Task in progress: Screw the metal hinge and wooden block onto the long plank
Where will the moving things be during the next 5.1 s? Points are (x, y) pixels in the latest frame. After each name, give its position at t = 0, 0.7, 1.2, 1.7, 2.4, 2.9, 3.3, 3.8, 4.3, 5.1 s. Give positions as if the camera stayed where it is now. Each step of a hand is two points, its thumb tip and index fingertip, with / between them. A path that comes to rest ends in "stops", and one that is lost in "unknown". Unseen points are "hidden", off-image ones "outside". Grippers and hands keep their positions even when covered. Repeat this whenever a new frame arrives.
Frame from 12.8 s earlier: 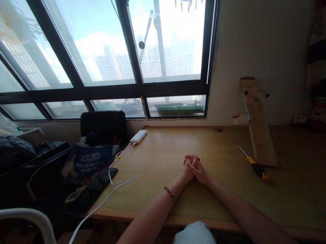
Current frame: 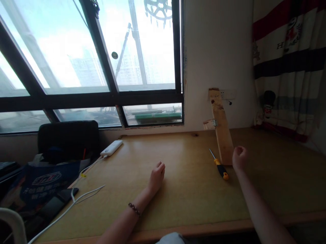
long wooden plank: (222, 126) (222, 127) (222, 121) (185, 154) (170, 160) stops
black and yellow screwdriver: (220, 166) (220, 166) (220, 166) (220, 166) (220, 166) (220, 166) (220, 166) (219, 165) (208, 146) (185, 126)
small wooden block with metal hinge: (209, 125) (209, 125) (207, 118) (170, 145) (158, 152) (159, 152) stops
left hand: (164, 167)/(164, 172) (220, 155)/(218, 147) (224, 156)/(219, 146) (187, 185)/(189, 174) (167, 182)/(170, 176) (169, 180)/(171, 176) (168, 178)/(168, 175) (159, 161)/(159, 159) (157, 162)/(159, 160) (163, 148)/(169, 149)
right hand: (237, 146)/(238, 145) (236, 147)/(233, 151) (237, 147)/(235, 149) (204, 173)/(200, 177) (178, 171)/(177, 179) (179, 169)/(177, 177) (186, 176)/(186, 173) (218, 170)/(223, 166) (208, 147)/(216, 145) (182, 125)/(185, 125)

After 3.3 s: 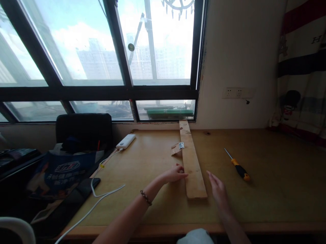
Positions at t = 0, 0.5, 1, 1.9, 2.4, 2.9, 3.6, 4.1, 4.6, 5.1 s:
black and yellow screwdriver: (238, 166) (237, 165) (228, 146) (204, 124) (196, 129) (195, 129) (192, 129) stops
left hand: (188, 175)/(185, 173) (176, 157)/(176, 156) (175, 159)/(176, 157) (179, 145)/(184, 146) (179, 146)/(180, 145) stops
right hand: (209, 175)/(206, 172) (237, 171)/(241, 167) (230, 147)/(237, 146) (201, 123)/(204, 123) (192, 128)/(196, 128) (191, 128)/(195, 128) (188, 129)/(194, 127) (186, 130)/(190, 128) stops

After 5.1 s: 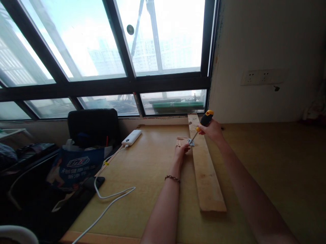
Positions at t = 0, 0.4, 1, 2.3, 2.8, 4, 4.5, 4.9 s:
black and yellow screwdriver: (202, 125) (202, 125) (203, 125) (202, 126) (201, 125) (206, 125) (209, 120) (217, 137)
right hand: (197, 125)/(202, 123) (196, 125)/(202, 122) (197, 125)/(203, 123) (194, 126)/(202, 123) (195, 128)/(202, 122) (199, 123)/(205, 124) (204, 118)/(208, 119) (219, 140)/(214, 134)

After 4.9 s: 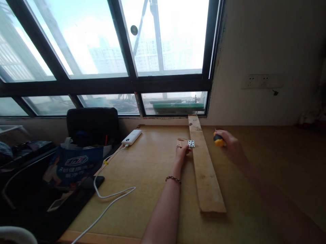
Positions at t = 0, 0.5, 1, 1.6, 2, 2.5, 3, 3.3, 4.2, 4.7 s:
black and yellow screwdriver: (219, 139) (244, 172) stops
left hand: (189, 146)/(189, 145) (189, 146)/(188, 144) (189, 145)/(187, 143) (189, 145)/(187, 142) (182, 143)/(181, 142) (189, 146)/(189, 144) (191, 146)/(190, 145) (190, 145)/(190, 144) (164, 151)/(165, 153) (160, 151)/(159, 152)
right hand: (220, 142)/(215, 136) (253, 175)/(238, 170) (246, 161)/(238, 151) (189, 149)/(190, 134) (189, 150)/(190, 139) stops

